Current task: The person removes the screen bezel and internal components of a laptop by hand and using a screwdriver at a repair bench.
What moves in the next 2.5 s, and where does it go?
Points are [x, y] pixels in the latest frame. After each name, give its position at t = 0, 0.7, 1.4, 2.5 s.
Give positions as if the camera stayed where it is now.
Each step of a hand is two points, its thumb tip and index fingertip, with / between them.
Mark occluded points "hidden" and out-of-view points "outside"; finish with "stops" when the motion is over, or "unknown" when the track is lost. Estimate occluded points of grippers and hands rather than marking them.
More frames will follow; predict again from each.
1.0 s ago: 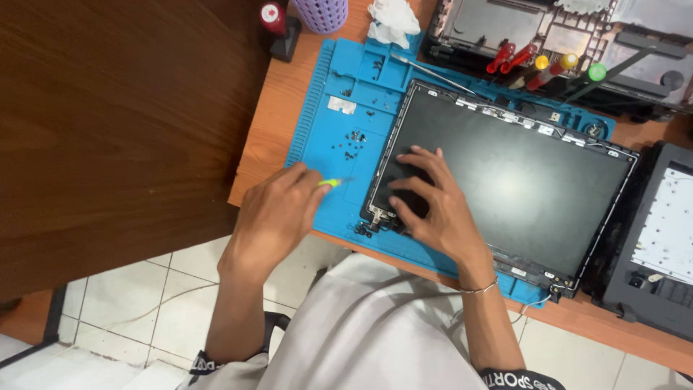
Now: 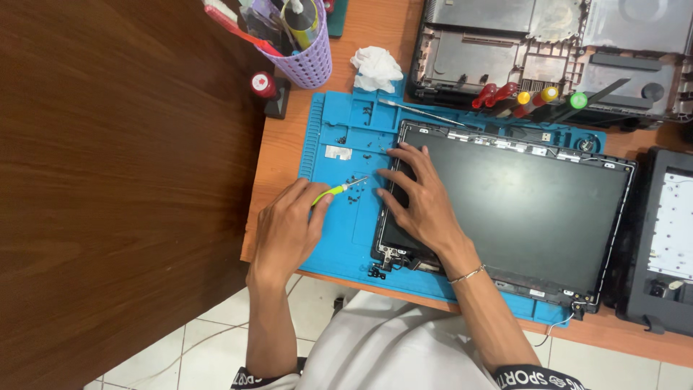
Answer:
left hand: [328, 198]/[325, 193] [333, 202]/[329, 198] [332, 203]/[328, 200] [326, 205]/[323, 208]
right hand: [381, 195]/[378, 174] [375, 191]/[375, 183] [372, 193]/[375, 184] [367, 199]/[367, 183]

